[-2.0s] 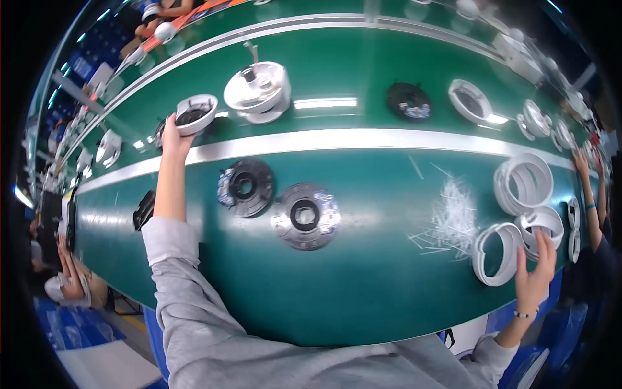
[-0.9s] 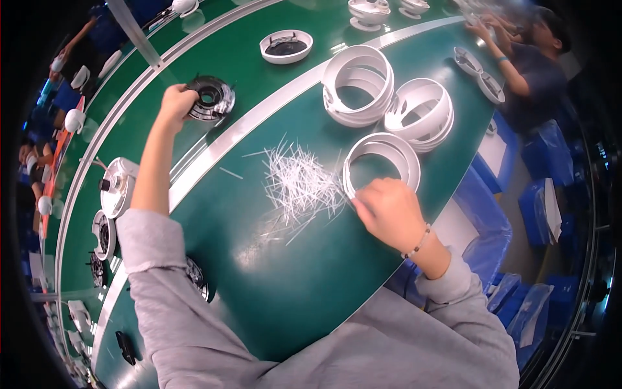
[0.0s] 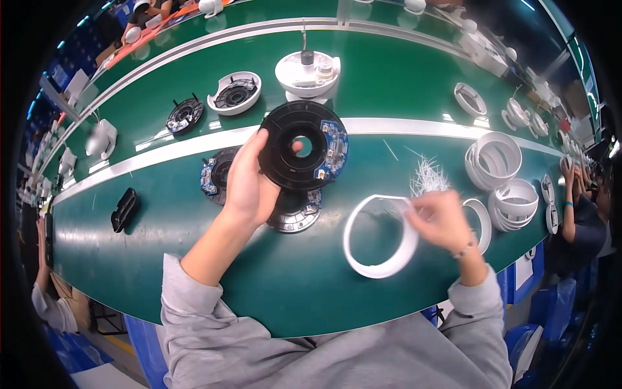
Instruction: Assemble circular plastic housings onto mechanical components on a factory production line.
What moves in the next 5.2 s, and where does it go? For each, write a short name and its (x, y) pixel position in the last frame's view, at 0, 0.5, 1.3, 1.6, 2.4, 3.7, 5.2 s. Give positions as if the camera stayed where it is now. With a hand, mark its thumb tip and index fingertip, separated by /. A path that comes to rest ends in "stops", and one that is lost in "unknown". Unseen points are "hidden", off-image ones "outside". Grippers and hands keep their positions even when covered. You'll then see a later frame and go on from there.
black disc with blue circuit board: (302, 146) (271, 135) (226, 196) (203, 189) (170, 193) (133, 200) (132, 120)
white plastic ring housing: (381, 236) (344, 231) (225, 209) (201, 191) (182, 190) (138, 201) (131, 119)
left hand: (266, 135)/(286, 120) (248, 145)/(250, 109) (186, 163)/(249, 155) (173, 172)/(219, 151) (157, 165)/(191, 156) (117, 194)/(146, 174) (204, 98)/(202, 83)
right hand: (414, 213)/(415, 207) (349, 265)/(365, 189) (282, 246)/(211, 158) (259, 241)/(211, 132) (189, 239)/(204, 139) (153, 235)/(149, 158) (350, 275)/(376, 255)

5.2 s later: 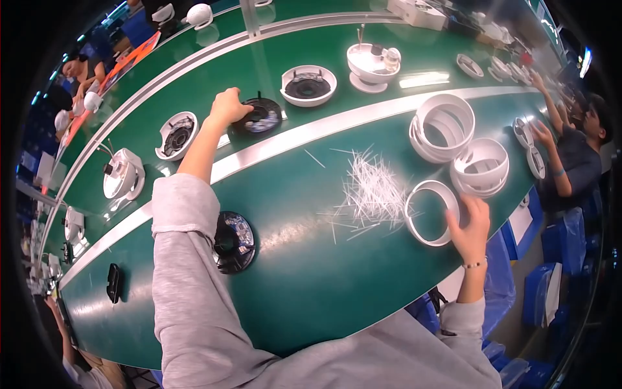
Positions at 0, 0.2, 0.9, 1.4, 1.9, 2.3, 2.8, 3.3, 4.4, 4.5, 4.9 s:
black disc with blue circuit board: (258, 116) (250, 113) (178, 174) (191, 207) (156, 242) (122, 251) (111, 262) (110, 268) (99, 284) (96, 285) (93, 243)
white plastic ring housing: (432, 213) (432, 213) (418, 207) (201, 199) (153, 235) (144, 235) (136, 247) (135, 254) (115, 279) (111, 281) (100, 234)
left hand: (248, 106)/(238, 92) (245, 105)/(242, 104) (188, 173)/(193, 153) (210, 227)/(197, 183) (126, 221)/(155, 199) (122, 218)/(146, 201) (114, 226)/(135, 211) (113, 230)/(134, 218) (105, 257)/(117, 252) (101, 262)/(113, 257) (86, 230)/(95, 214)
right hand: (449, 217)/(462, 194) (425, 263)/(417, 192) (431, 243)/(408, 163) (218, 252)/(200, 134) (171, 277)/(149, 171) (165, 278)/(141, 180) (152, 285)/(133, 194) (149, 293)/(124, 211) (137, 310)/(98, 246) (133, 310)/(93, 250) (138, 305)/(102, 261)

